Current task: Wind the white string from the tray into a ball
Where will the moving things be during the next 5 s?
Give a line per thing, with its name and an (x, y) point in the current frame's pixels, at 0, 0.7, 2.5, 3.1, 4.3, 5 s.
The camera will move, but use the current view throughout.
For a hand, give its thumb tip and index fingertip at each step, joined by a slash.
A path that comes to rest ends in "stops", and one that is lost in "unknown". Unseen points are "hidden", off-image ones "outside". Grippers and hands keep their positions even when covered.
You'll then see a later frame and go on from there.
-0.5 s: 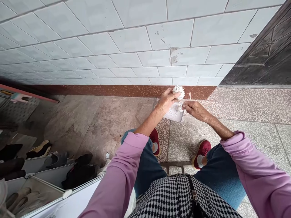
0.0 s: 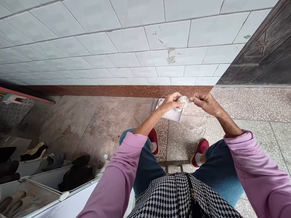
large white string ball: (183, 102) (161, 82) (136, 75) (143, 72) (180, 89) (186, 88)
left hand: (186, 106)/(182, 100) (156, 75)/(163, 75) (128, 74)/(135, 73) (133, 70)/(141, 69) (180, 86)/(180, 85) (187, 84)/(185, 85)
right hand: (188, 99)/(194, 105) (184, 113)/(181, 109) (229, 107)/(227, 106) (170, 114)/(170, 113) unknown

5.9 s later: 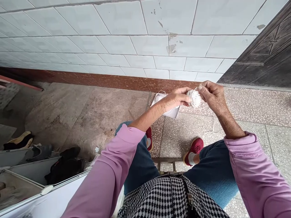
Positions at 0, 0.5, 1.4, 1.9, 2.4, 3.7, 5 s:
large white string ball: (194, 98) (186, 95) (188, 87) (188, 104) (166, 74) (182, 86) (174, 78)
left hand: (192, 100)/(193, 94) (186, 99)/(182, 90) (185, 89)/(186, 84) (184, 105)/(188, 99) (162, 68)/(172, 65) (178, 84)/(185, 81) (171, 75)/(174, 70)
right hand: (197, 85)/(202, 94) (191, 91)/(194, 99) (191, 90)/(192, 97) (191, 92)/(196, 99) (214, 85)/(217, 84) (192, 93)/(195, 101) (183, 103)/(187, 111)

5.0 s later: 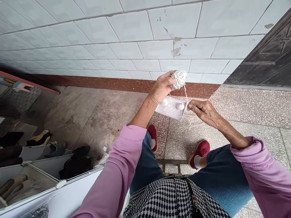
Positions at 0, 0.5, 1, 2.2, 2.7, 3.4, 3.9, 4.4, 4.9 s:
large white string ball: (179, 79) (175, 74) (180, 76) (187, 96) (182, 103) (180, 91) (181, 93) (186, 94) (185, 93)
left hand: (176, 77)/(179, 72) (172, 73)/(173, 68) (177, 75)/(179, 69) (185, 101)/(189, 91) (179, 106)/(186, 100) (177, 93)/(178, 85) (177, 96)/(180, 86) (183, 97)/(184, 88) (182, 95)/(183, 87)
right hand: (188, 104)/(192, 112) (189, 105)/(183, 104) unknown

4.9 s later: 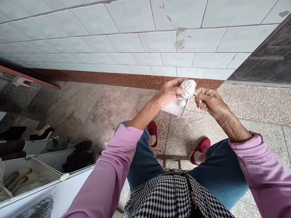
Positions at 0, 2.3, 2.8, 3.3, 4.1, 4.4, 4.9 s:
large white string ball: (188, 88) (124, 75) (142, 74) (167, 74) (185, 86) (197, 100) (191, 92)
left hand: (185, 90)/(187, 82) (123, 72)/(119, 71) unknown
right hand: (191, 93)/(196, 98) (285, 129)/(287, 134) unknown

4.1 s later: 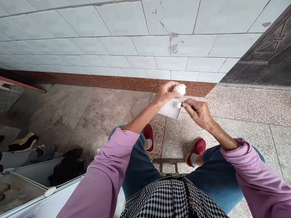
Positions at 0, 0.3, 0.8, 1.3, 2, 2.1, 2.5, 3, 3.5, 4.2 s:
large white string ball: (180, 90) (192, 104) (185, 96) (187, 93) (193, 101) (190, 95) (184, 98) (184, 90) (189, 96) (180, 88)
left hand: (182, 97)/(181, 88) (190, 110)/(191, 99) (189, 104)/(186, 93) (187, 97)/(184, 89) (190, 105)/(189, 94) (188, 99)/(189, 87) (184, 105)/(187, 96) (184, 97)/(182, 89) (187, 104)/(188, 94) (183, 92)/(186, 84)
right hand: (182, 103)/(185, 110) (196, 93)/(202, 103) (190, 100)/(197, 107) (189, 98)/(196, 106) (196, 94)/(201, 101) (193, 95)/(198, 103) (186, 104)/(193, 110) (189, 102)/(192, 109) (193, 97)/(196, 105) (194, 98)/(189, 108)

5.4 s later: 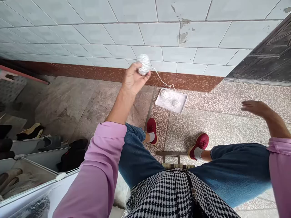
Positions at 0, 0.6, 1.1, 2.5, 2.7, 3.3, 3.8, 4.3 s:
large white string ball: (144, 64) (174, 67) (192, 97) (188, 74) (192, 69) (190, 68) (195, 93) (195, 91)
left hand: (143, 62)/(143, 64) (175, 67)/(175, 66) (189, 101)/(193, 92) (190, 72)/(189, 65) (191, 66)/(191, 61) (189, 65)/(191, 60) (189, 92)/(200, 91) (189, 90)/(199, 88)
right hand: (238, 104)/(241, 105) (188, 91)/(186, 98) (201, 91)/(203, 100) (203, 84)/(199, 83) (191, 87)/(193, 83) (208, 76)/(209, 81) (206, 84)/(210, 88) (203, 84)/(211, 89)

